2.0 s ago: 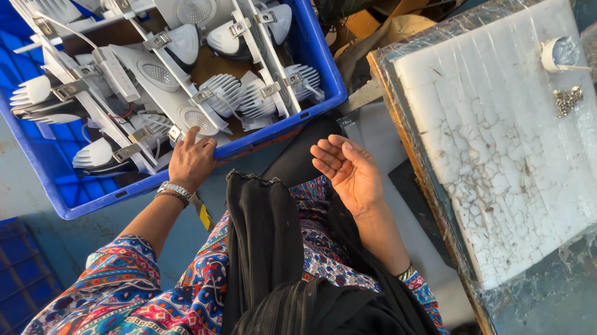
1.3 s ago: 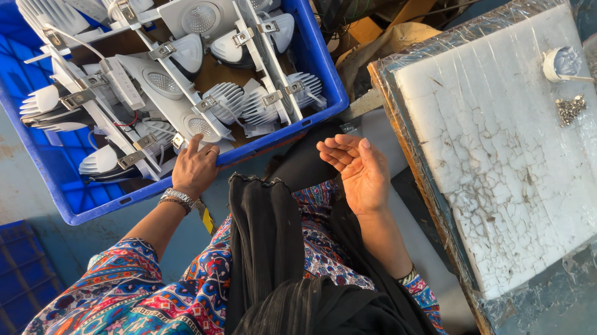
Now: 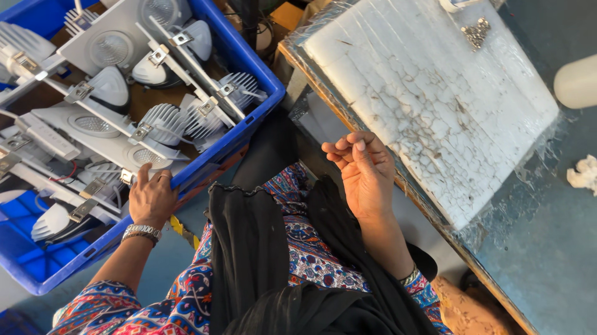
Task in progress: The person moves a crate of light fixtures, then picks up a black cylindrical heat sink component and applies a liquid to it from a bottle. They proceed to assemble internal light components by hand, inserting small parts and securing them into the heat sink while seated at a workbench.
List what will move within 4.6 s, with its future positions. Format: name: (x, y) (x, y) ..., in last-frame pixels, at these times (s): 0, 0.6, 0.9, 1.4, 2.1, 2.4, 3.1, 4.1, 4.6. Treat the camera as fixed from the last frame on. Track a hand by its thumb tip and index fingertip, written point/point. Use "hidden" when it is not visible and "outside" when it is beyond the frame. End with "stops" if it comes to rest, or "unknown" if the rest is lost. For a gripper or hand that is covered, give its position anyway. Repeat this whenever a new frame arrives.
blue crate of light fixtures: (103, 121) (103, 121) (103, 121) (103, 121) (137, 131) (126, 121) (121, 100) (142, 122) (139, 114)
left hand: (178, 185)/(169, 177) (178, 188)/(166, 177) (182, 193)/(163, 182) (183, 198)/(170, 183) outside outside outside outside outside
right hand: (360, 142)/(350, 140) (403, 186)/(410, 174) (350, 202)/(348, 181) (231, 101)/(226, 81) (264, 66)/(283, 69) (267, 69)/(285, 78) (257, 45)/(276, 56) (266, 43)/(286, 54) (249, 18)/(271, 28)

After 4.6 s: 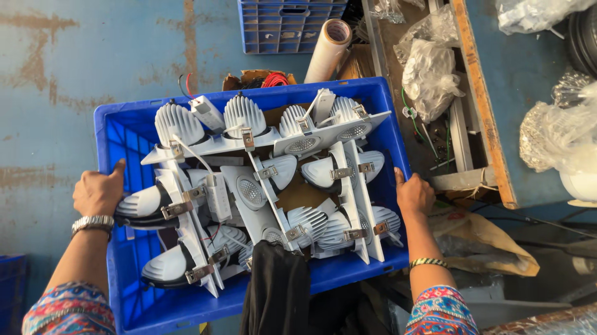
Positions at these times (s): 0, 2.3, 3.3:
blue crate of light fixtures: (254, 200) (396, 179) (396, 179)
left hand: (124, 163)/(103, 183) (249, 109)/(241, 89) outside
right hand: (396, 169)/(409, 184) outside outside

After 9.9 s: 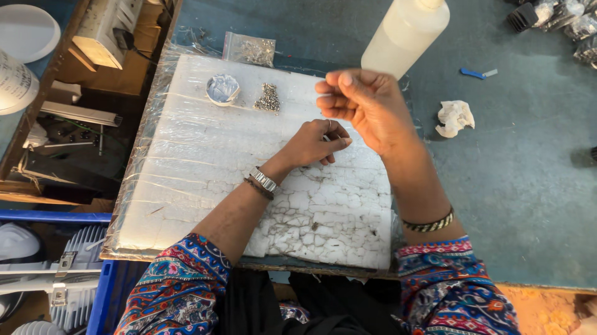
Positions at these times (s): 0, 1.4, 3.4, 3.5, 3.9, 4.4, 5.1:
black cylindrical heat sink: hidden hidden hidden hidden (547, 60) (424, 125) (421, 125)
clear plastic wrap: hidden hidden hidden hidden (559, 60) (435, 122) (434, 123)
left hand: (347, 141)/(344, 141) (342, 131)/(335, 131) (421, 134)/(407, 136) (423, 133)/(409, 135) (425, 127)/(409, 136) (411, 104)/(423, 111) (425, 104)/(428, 113)
right hand: (349, 76)/(333, 78) (363, 114)/(367, 134) (541, 13)/(540, 0) (552, 2)/(553, 5) (583, 58)/(588, 47) (460, 108)/(448, 98) (450, 117)/(442, 105)

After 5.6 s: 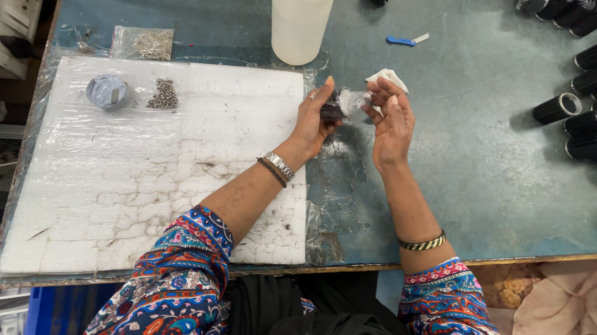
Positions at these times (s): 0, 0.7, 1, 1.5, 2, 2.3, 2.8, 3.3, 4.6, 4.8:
black cylindrical heat sink: (336, 104) (341, 108) (317, 89) (319, 84) (319, 104) (318, 120) (351, 123) (342, 125) (339, 129) (345, 138)
clear plastic wrap: (353, 100) (356, 104) (353, 96) (350, 100) (347, 118) (335, 128) (355, 132) (345, 130) (342, 109) (339, 66)
left hand: (329, 82)/(334, 95) (332, 82)/(340, 99) (314, 63)/(316, 77) (312, 61)/(319, 73) (316, 64)/(305, 90) (329, 64)/(309, 92) (352, 107)/(351, 94) (358, 104)/(332, 107) (355, 76)/(351, 70) (314, 31)/(311, 24)
right hand: (394, 99)/(379, 83) (357, 108)/(355, 94) (396, 101)/(386, 89) (400, 94)/(391, 86) (390, 103)/(384, 95) (386, 104)/(372, 89) (351, 133)/(355, 90) (351, 127)/(350, 105) (372, 102)/(353, 95) (360, 110)/(350, 96)

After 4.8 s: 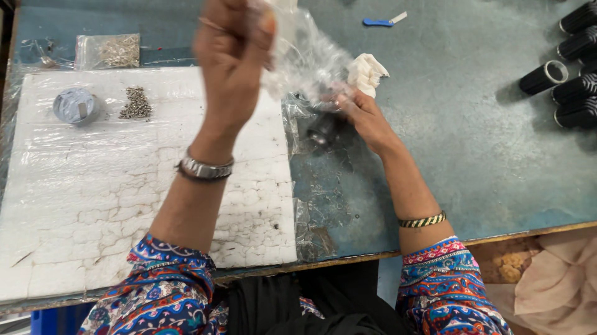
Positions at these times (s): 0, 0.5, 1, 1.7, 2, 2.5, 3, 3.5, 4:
black cylindrical heat sink: (327, 128) (342, 135) (342, 139) (199, 4) (213, 27) (244, 47) (246, 48) (243, 48) (247, 54)
clear plastic wrap: (306, 56) (235, 54) (157, 53) stops
translucent white plastic bottle: (282, 23) (282, 23) (282, 23) (282, 23) outside (296, 10) outside (310, 36) (325, 34)
left hand: (268, 24)/(264, 17) (289, 92)/(301, 68) (321, 145)/(352, 134) (214, 38)/(211, 5) (235, 50)/(211, 10) (246, 68)/(242, 36) (250, 68)/(238, 35) (228, 27)/(244, 47) (242, 37)/(252, 53)
right hand: (338, 98)/(327, 85) (333, 116)/(333, 98) (358, 102)/(349, 96) (263, 47)/outside (248, 17)/outside (310, 42)/(302, 9) (310, 25)/outside (309, 56)/(307, 30) (320, 54)/(307, 35)

